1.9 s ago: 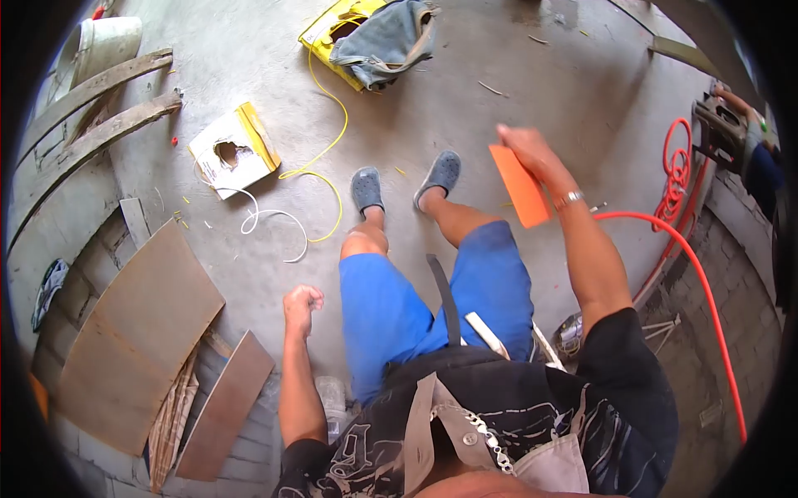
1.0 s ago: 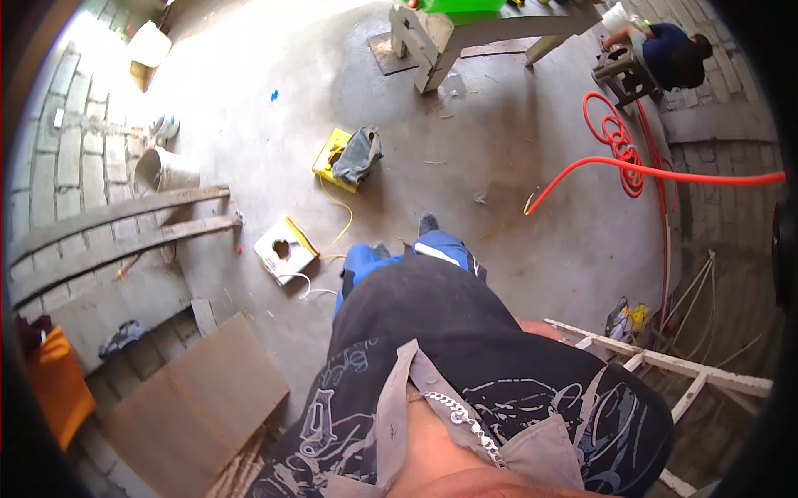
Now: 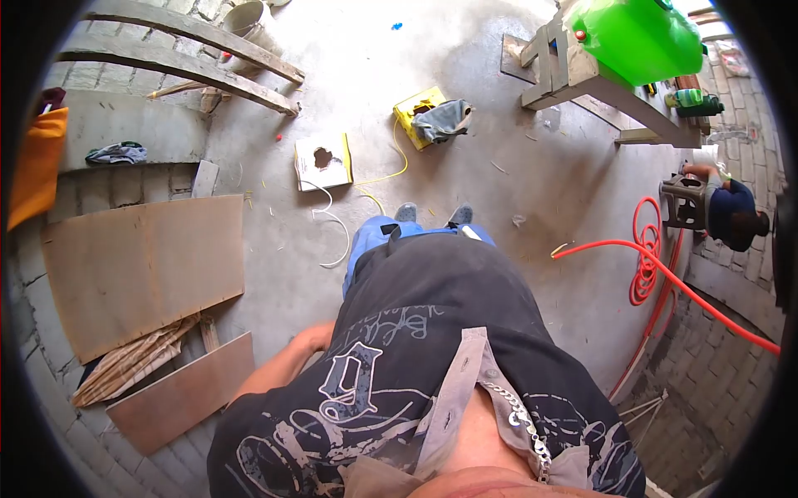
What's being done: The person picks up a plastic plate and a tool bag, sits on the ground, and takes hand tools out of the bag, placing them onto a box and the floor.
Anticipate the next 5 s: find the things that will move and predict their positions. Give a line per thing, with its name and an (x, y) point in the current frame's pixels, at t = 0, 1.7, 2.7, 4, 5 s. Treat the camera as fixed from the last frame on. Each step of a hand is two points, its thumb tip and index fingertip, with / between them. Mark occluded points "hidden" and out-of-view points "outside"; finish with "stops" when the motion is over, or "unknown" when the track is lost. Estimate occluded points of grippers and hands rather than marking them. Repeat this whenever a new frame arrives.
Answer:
orange square plastic plate: hidden (516, 370) (519, 279) (482, 146) (480, 128)
left hand: (349, 345)/(351, 337) (426, 323)/(412, 326) (475, 135)/(481, 140) (433, 94)/(433, 85) (460, 134)/(449, 129)
right hand: (519, 344)/(515, 345) (542, 353)/(523, 363) (502, 257)/(501, 275) (489, 140)/(489, 144) (471, 132)/(473, 134)

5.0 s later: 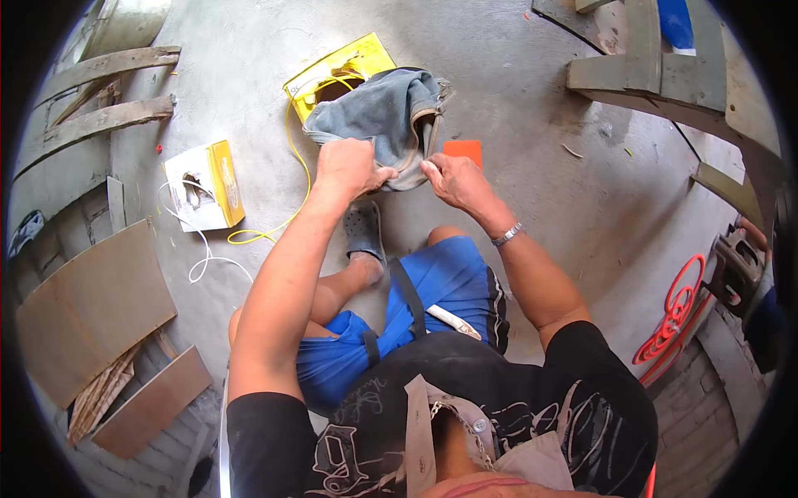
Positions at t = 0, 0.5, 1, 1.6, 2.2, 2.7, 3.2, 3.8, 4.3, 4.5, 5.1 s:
blue-grey denim tool bag: (380, 122) (367, 121) (374, 109) (377, 113) (377, 113) (373, 109) (378, 153) (377, 228) (382, 196) (385, 200) (392, 207)
left hand: (389, 178)/(364, 162) (387, 165)/(386, 155) (368, 136)/(350, 114) (396, 122)/(415, 129) (441, 146)/(439, 138) (392, 123)/(371, 105) (388, 169)/(392, 140) (381, 246)/(385, 220) (387, 183)/(391, 185) (386, 203)/(377, 201) (389, 209)/(387, 204)
right hand: (424, 169)/(432, 169) (380, 67)/(381, 94) (396, 133)/(398, 127) (408, 151)/(419, 146) (485, 146)/(485, 152) (411, 86)/(424, 57) (428, 128)/(427, 128) (399, 219)/(404, 215) (402, 162)/(405, 159) (392, 186)/(398, 182) (527, 247)/(512, 268)

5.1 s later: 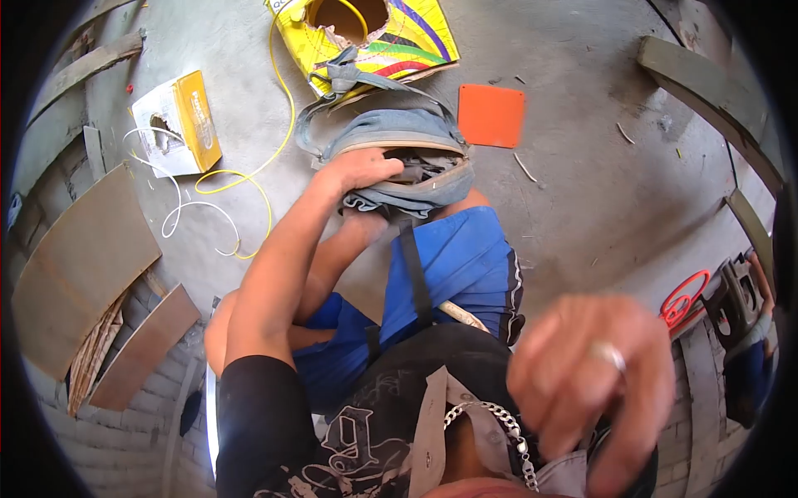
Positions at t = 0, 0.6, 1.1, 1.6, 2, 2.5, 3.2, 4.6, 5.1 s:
blue-grey denim tool bag: (399, 162) (404, 157) (417, 156) (418, 160) (426, 163) (429, 161) (468, 142) stops
bunch of yellow-black tools with spirit level and cutters: hidden hidden hidden hidden hidden (389, 159) (375, 153) (498, 33) (498, 33)
yellow-and-black handled screwdriver: hidden hidden hidden hidden hidden hidden hidden (506, 106) (519, 79)
left hand: (395, 168)/(393, 157) (417, 173)/(404, 144) (406, 171)/(405, 134) (416, 187)/(428, 146) (428, 194)/(434, 167) (422, 171)/(423, 143) (412, 141)/(414, 112) (499, 89)/(473, 104) (512, 87)/(501, 76)
right hand: (622, 453)/(586, 449) (626, 129)/(628, 130) (594, 127)/(618, 128) stops

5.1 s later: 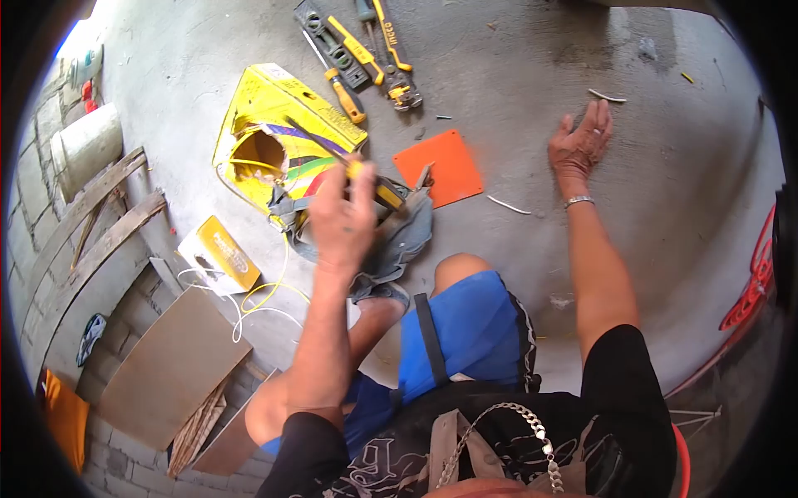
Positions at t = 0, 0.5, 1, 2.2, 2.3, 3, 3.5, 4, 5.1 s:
blue-grey denim tool bag: (384, 234) (384, 234) (372, 246) (370, 247) (371, 248) (368, 245) stops
yellow-and-black handled screwdriver: (355, 168) (338, 70) stops
bunch of tools with red pliers and brown-handled tool: hidden hidden (380, 238) (377, 241) (375, 249) (363, 234) (333, 259) (277, 135) (346, 75)
left hand: (370, 171)/(359, 164) (341, 144)/(343, 151) (386, 256)/(378, 251) (377, 246)/(368, 234) (377, 250)/(368, 240) (364, 236)/(351, 223) (333, 256)/(333, 257) (230, 118)/(239, 108) (396, 270)/(397, 260)

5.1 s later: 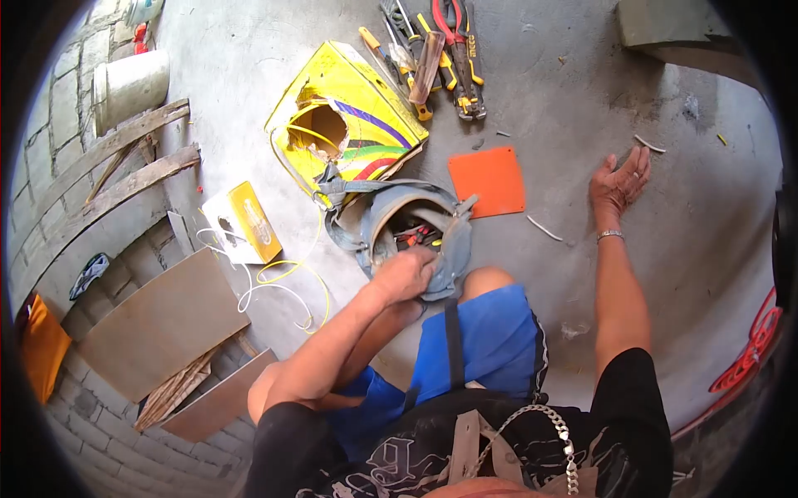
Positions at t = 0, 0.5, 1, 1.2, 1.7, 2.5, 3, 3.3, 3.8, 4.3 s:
blue-grey denim tool bag: (409, 237) (409, 239) (407, 247) (403, 239) (403, 250) (411, 253) (408, 247) (411, 246) (408, 244) (400, 250)
left hand: (432, 268)/(434, 259) (432, 265)/(420, 255) (409, 273)/(395, 264) (396, 255)/(383, 230) (411, 262)/(399, 247) (429, 273)/(420, 260) (414, 265)/(411, 253) (421, 265)/(417, 256) (417, 264)/(411, 259) (406, 266)/(405, 259)

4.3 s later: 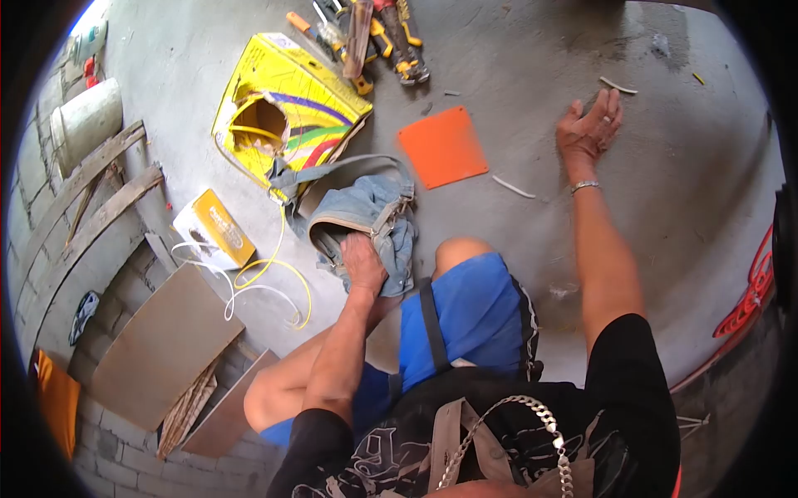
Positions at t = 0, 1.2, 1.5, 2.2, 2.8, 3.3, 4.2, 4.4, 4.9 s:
blue-grey denim tool bag: (362, 232) (369, 241) (388, 236) (382, 238) (381, 246) (373, 236) (372, 205) stops
bunch with yellow-tipped screwdriver and red and orange tools: hidden (367, 253) (372, 248) (360, 260) (367, 281) (361, 276) (176, 286) (174, 167) (300, 46)
left hand: (373, 247)/(371, 240) (364, 261)/(352, 248) (370, 259)/(361, 241) (362, 279)/(358, 256) (367, 297)/(365, 277) (363, 282)/(350, 273) (169, 278)/(165, 252) (139, 143)/(153, 137) (308, 18)/(306, 29)
right hand: (573, 104)/(603, 89) (351, 235)/(359, 212) (396, 229)/(395, 210) (387, 203)/(383, 186) (387, 221)/(383, 200) (384, 208)/(374, 191) (594, 56)/(607, 60) (571, 78)/(589, 62) (572, 84)/(594, 59)

